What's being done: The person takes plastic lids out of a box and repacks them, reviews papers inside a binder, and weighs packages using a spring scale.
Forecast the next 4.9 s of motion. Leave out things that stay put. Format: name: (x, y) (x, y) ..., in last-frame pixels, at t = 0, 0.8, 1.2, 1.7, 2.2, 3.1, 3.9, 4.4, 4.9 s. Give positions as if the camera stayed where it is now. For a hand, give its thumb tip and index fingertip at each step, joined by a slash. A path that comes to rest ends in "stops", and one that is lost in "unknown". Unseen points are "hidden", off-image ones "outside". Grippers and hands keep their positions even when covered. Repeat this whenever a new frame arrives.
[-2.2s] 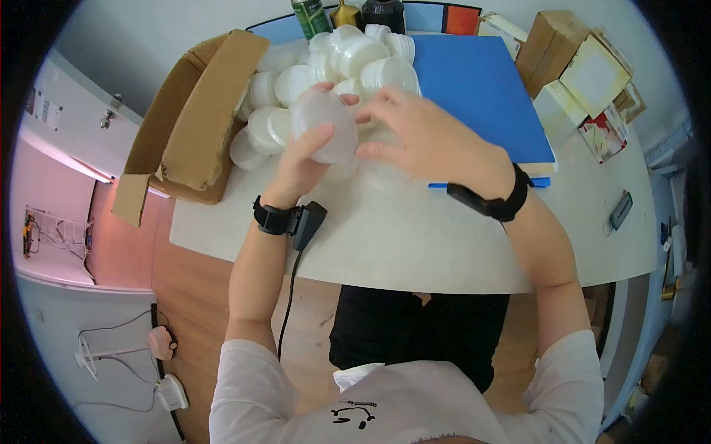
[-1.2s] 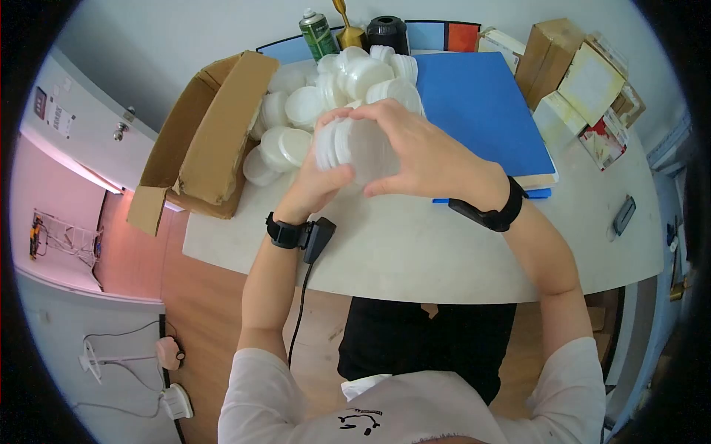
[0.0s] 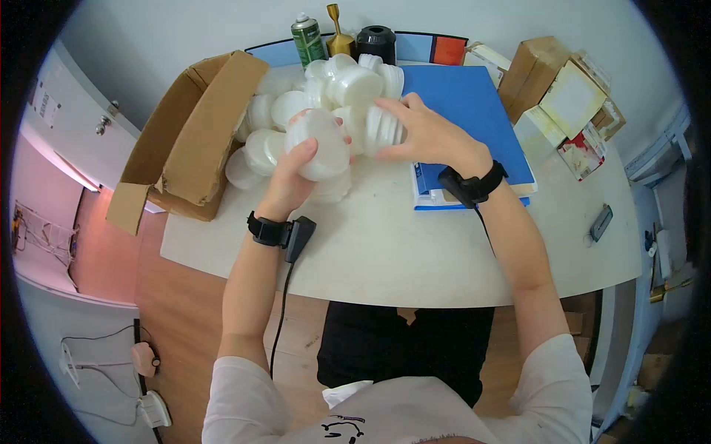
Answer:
main stack of translucent plastic lids: (318, 144) (318, 145) (325, 146) (325, 151) (332, 159) (323, 150) stops
single translucent plastic lid: (391, 128) (411, 162) (377, 108) (345, 150) (350, 157) hidden hidden hidden hidden
short stack of translucent lids: (374, 129) (374, 129) (374, 129) hidden hidden (384, 135) (396, 115) (395, 120) (399, 109)
left hand: (313, 140)/(319, 109) (310, 138)/(322, 110) (304, 134)/(341, 115) (322, 159)/(335, 123) (314, 156)/(338, 128) (307, 145)/(329, 114) stops
right hand: (387, 158)/(387, 105) (423, 178)/(413, 143) (397, 124)/(410, 113) (354, 194)/(361, 156) (358, 194)/(357, 153) (389, 158)/(376, 113) (394, 132)/(391, 86) (398, 137)/(389, 92) (395, 122)/(391, 78)

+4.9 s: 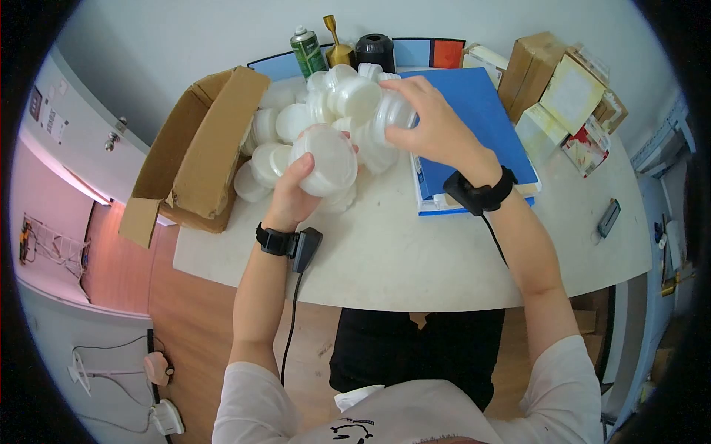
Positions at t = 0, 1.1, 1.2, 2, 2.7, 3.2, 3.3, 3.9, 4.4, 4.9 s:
main stack of translucent plastic lids: (323, 160) (328, 166) (335, 167) (301, 139) (331, 148) (350, 157) (358, 156) (376, 206) (388, 201) (389, 214)
short stack of translucent lids: (394, 118) (351, 163) (356, 164) hidden hidden hidden hidden hidden hidden hidden
short stack of translucent lids: (375, 153) hidden hidden (359, 140) (385, 86) (354, 128) (356, 133) hidden hidden hidden
left hand: (308, 155)/(329, 124) (322, 172)/(326, 127) (321, 182)/(328, 128) (259, 137)/(293, 111) (292, 144)/(332, 119) (319, 146)/(343, 127) (327, 149)/(344, 126) (377, 247)/(386, 170) (378, 246)/(386, 169) (375, 260)/(393, 178)
right hand: (393, 130)/(387, 87) (348, 196)/(340, 124) (354, 196)/(340, 120) (378, 171)/(365, 119) (407, 89)/(400, 61) (380, 133)/(345, 88) (391, 136)/(348, 96) (389, 243)/(370, 192) (411, 235)/(387, 192) (413, 230)/(381, 188)

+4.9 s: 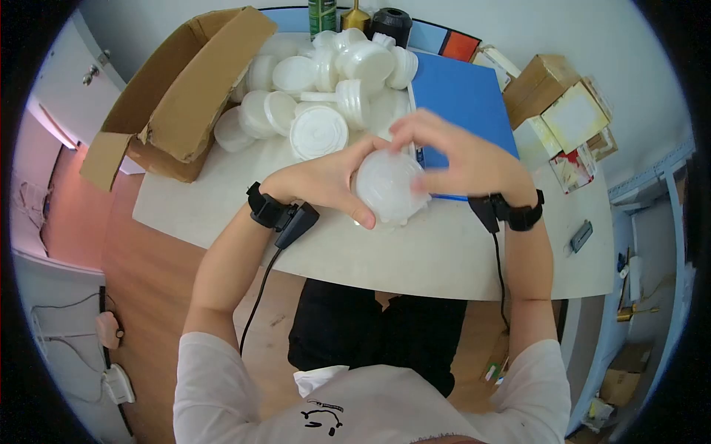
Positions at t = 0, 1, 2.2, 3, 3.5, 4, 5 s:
short stack of translucent lids: (353, 103) (392, 161) hidden hidden hidden hidden hidden
left hand: (372, 233)/(398, 151) (375, 220)/(390, 137) (374, 226)/(408, 143) (376, 226)/(403, 143) (374, 224)/(393, 134) (377, 228)/(397, 131) (371, 239)/(404, 158)
right hand: (417, 207)/(392, 157) (412, 203)/(425, 165) (411, 213)/(417, 163) (405, 215)/(412, 159) (403, 224)/(408, 170) (408, 220)/(413, 161) (407, 233)/(409, 172)

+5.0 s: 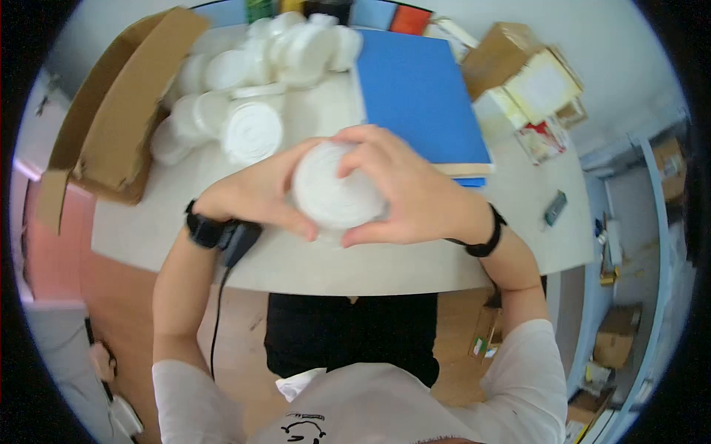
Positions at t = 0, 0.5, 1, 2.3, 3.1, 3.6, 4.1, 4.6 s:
main stack of translucent plastic lids: (338, 186) (338, 198) (338, 200) (331, 199) (336, 206) (331, 207) (338, 204) (331, 199)
short stack of translucent lids: (253, 132) (253, 132) (253, 132) (253, 132) (250, 139) (354, 138) hidden hidden
left hand: (312, 250)/(345, 149) (310, 252)/(339, 181) (303, 262)/(343, 188) (302, 257)/(343, 154) (302, 264)/(352, 165) (301, 269)/(356, 168) (305, 264)/(354, 170) (301, 260)/(350, 166)
right hand: (355, 235)/(347, 168) (361, 248)/(345, 183) (358, 247)/(344, 181) (356, 245)/(334, 188) (272, 154)/(217, 123) (366, 191)/(351, 104) (364, 207)/(358, 156) (269, 96)/(271, 79)

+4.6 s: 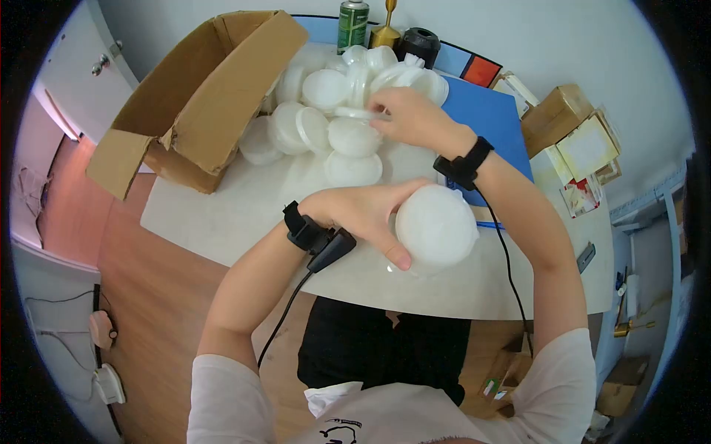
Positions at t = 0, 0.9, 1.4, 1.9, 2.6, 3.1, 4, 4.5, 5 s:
main stack of translucent plastic lids: (435, 226) (444, 232) (446, 230) (435, 234) (434, 236) (442, 240) (449, 226) stops
thin bunch of translucent lids: (358, 113) (446, 220) hidden hidden hidden hidden hidden hidden hidden
short stack of translucent lids: (354, 137) (354, 137) (354, 137) (354, 137) (451, 218) hidden hidden hidden hidden
short stack of translucent lids: (353, 169) (353, 169) (353, 169) (353, 169) (353, 169) (353, 169) (478, 173) hidden hidden
left hand: (406, 274)/(449, 202) (410, 274)/(445, 204) (427, 277)/(433, 194) (422, 290)/(433, 188) (426, 288)/(417, 188) (450, 290)/(435, 187) (458, 267)/(436, 177) (460, 253)/(436, 165) (468, 224)/(431, 176)
right hand: (374, 124)/(375, 109) (447, 276)/(476, 242) (453, 276)/(469, 223) (423, 145)/(419, 126) (471, 257)/(459, 194) (468, 215)/(435, 179) (499, 202)/(491, 138) (466, 258)/(474, 209) (504, 206)/(466, 188)

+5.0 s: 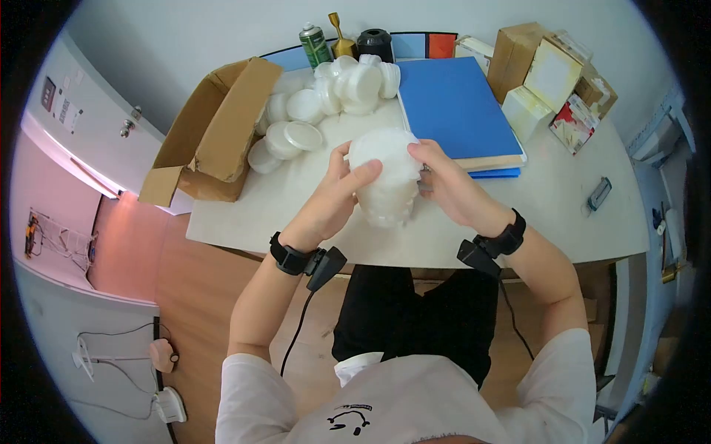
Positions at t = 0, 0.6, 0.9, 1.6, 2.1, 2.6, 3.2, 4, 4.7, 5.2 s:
main stack of translucent plastic lids: (386, 174) (392, 182) (427, 186) (319, 136) (187, 77) (232, 111) (219, 105) (215, 111) stops
small bunch of translucent lids: (263, 157) (263, 157) (263, 157) hidden hidden hidden (265, 154) (310, 161) stops
short stack of translucent lids: hidden hidden hidden hidden hidden hidden (278, 108) (278, 108) (275, 110) (281, 126)
left hand: (377, 162)/(366, 141) (343, 158)/(364, 182) (374, 176)/(385, 194) (255, 120)/(273, 112) (166, 65)/(170, 69) (232, 92)/(235, 96) (225, 85)/(225, 82) (224, 128)/(222, 110) (235, 176)/(231, 120) (207, 172)/(220, 128)
right hand: (416, 142)/(403, 143) (421, 167)/(414, 151) (463, 175)/(455, 161) (392, 123)/(385, 119) (202, 57)/(225, 46) (224, 91)/(228, 84) (269, 159)/(260, 130) (317, 169)/(311, 152) (272, 119)/(276, 95) (290, 123)/(279, 101)

